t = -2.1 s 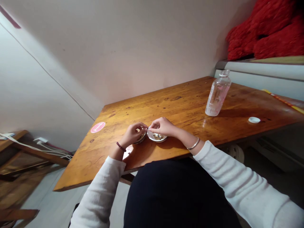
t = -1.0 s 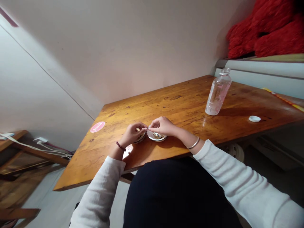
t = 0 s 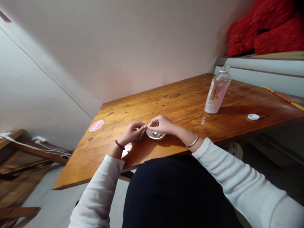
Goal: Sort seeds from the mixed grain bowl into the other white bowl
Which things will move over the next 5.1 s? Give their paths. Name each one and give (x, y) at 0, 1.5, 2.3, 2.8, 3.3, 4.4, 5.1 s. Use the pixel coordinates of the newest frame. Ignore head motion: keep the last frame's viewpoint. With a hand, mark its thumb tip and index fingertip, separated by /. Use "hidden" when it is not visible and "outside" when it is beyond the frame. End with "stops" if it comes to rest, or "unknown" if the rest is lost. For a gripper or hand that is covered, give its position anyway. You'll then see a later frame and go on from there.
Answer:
left hand: (147, 127)/(146, 130) (146, 128)/(144, 125) stops

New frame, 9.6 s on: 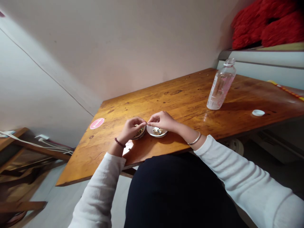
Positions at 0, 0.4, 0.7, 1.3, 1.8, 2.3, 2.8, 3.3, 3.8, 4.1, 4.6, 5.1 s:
left hand: (147, 124)/(145, 124) (148, 124)/(145, 125) (147, 124)/(146, 124) (147, 124)/(145, 126) (148, 124)/(145, 125) (146, 123)/(144, 124) (138, 120)/(137, 121) (143, 126)/(141, 127) (141, 126)/(140, 127) (139, 126)/(138, 126) (147, 124)/(143, 123) (149, 125)/(144, 124)
right hand: (148, 125)/(148, 124) (148, 127)/(147, 125) (149, 128)/(147, 124) (150, 126)/(147, 123) (149, 125)/(146, 122) (148, 122)/(147, 122) (151, 118)/(152, 120) (150, 119)/(150, 120) (151, 121)/(151, 120) (152, 122)/(151, 121) (150, 123)/(150, 123) (151, 124)/(150, 124)

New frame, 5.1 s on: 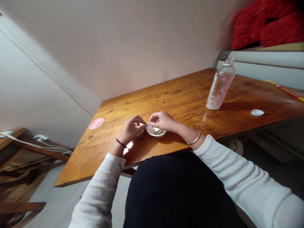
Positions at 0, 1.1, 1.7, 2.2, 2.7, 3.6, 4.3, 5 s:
left hand: (148, 124)/(144, 124) (148, 125)/(145, 123) (148, 125)/(145, 124) (148, 125)/(145, 124) (148, 125)/(145, 124) (146, 123)/(144, 123) (142, 127)/(141, 128) (147, 123)/(142, 122)
right hand: (150, 124)/(150, 124) (151, 125)/(150, 124) (151, 125)/(150, 124) (151, 125)/(150, 124) (151, 125)/(150, 123) (152, 121)/(152, 120) (152, 116)/(153, 117) (149, 122)/(150, 122)

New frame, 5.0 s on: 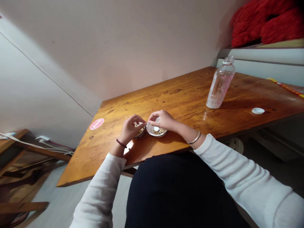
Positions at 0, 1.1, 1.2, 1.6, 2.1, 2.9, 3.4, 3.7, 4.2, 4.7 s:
left hand: (147, 123)/(142, 122) (147, 124)/(145, 123) (147, 124)/(145, 123) (146, 122)/(143, 122) (147, 123)/(142, 123) (142, 128)/(140, 128) (145, 124)/(145, 124) stops

